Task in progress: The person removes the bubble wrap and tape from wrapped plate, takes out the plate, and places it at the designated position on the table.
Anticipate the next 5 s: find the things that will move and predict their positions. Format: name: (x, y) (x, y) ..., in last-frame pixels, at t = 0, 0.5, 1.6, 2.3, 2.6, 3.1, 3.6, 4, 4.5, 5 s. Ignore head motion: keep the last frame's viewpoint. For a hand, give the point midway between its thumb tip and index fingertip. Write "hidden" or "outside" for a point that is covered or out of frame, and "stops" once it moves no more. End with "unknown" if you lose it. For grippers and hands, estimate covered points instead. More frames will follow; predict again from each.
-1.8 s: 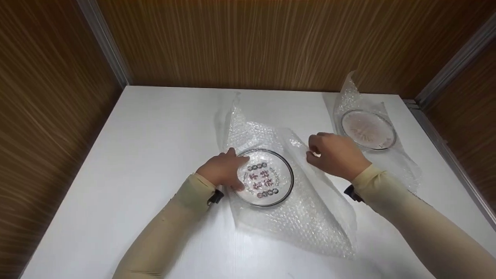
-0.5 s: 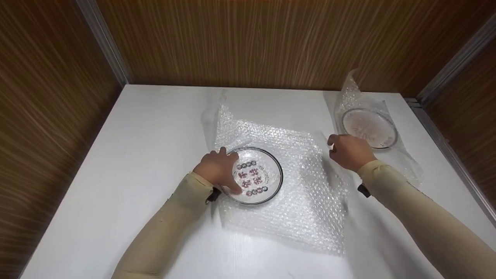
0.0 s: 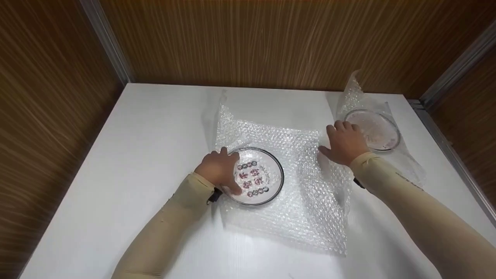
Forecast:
clear bubble wrap sheet: (281, 184) (280, 183) (281, 183) (280, 183) (279, 182) (279, 181) (279, 182) (275, 182) (268, 183) (259, 183)
left hand: (243, 174) (243, 173) (259, 172) (282, 175) (283, 177) (283, 178) (281, 169) (262, 157) (230, 155) (185, 167)
right hand: (328, 139) (299, 167) (299, 168) (300, 167) (299, 168) (299, 168) (300, 167) (299, 167) (302, 175) (302, 176)

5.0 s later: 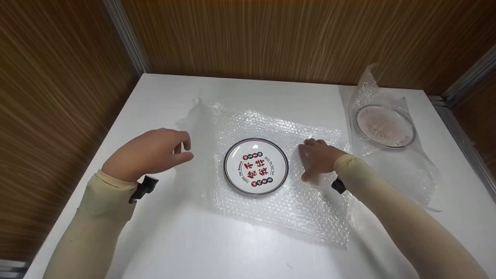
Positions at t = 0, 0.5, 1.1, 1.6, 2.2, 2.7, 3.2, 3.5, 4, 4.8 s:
left hand: (191, 153) (178, 166) (192, 155) (219, 150) (219, 148) (220, 151) (218, 151) (215, 157) (212, 158) (215, 153)
right hand: (308, 169) (306, 160) (304, 159) (305, 161) (304, 160) (304, 159) (300, 155) stops

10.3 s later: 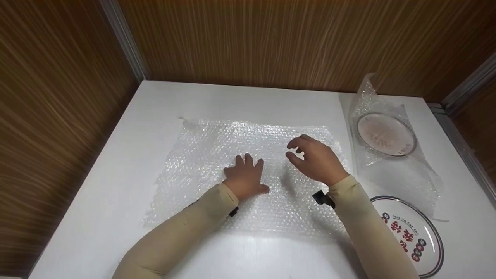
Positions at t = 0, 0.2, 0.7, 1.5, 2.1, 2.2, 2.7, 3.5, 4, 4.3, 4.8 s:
clear bubble wrap sheet: (249, 177) (249, 177) (229, 160) (196, 132) (186, 120) stops
left hand: (269, 173) (268, 173) (248, 156) (211, 131) (201, 120) (201, 120) (225, 130) (230, 147) stops
right hand: (291, 151) (293, 152) (292, 154) (289, 160) (289, 162) (289, 163) (289, 165) (343, 143) (390, 133) (383, 136) (379, 139)

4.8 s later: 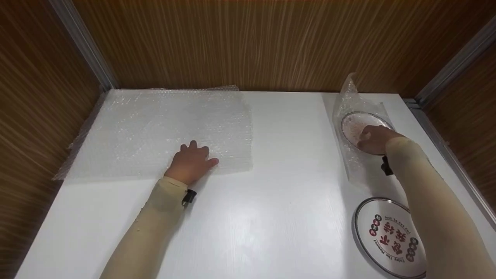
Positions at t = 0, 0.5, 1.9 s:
white plate with dark rim and red characters: (368, 133) (355, 129) (298, 166)
clear bubble wrap sheet: (370, 140) (358, 138) (299, 182)
right hand: (364, 139) (348, 136) (297, 176)

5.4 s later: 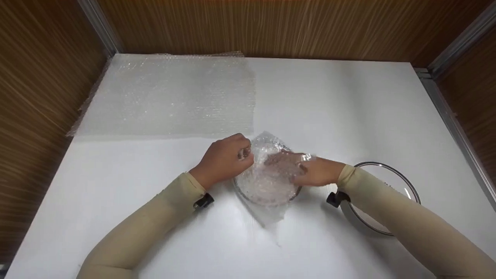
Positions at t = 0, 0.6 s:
left hand: (251, 155) (275, 156)
right hand: (286, 170) (290, 154)

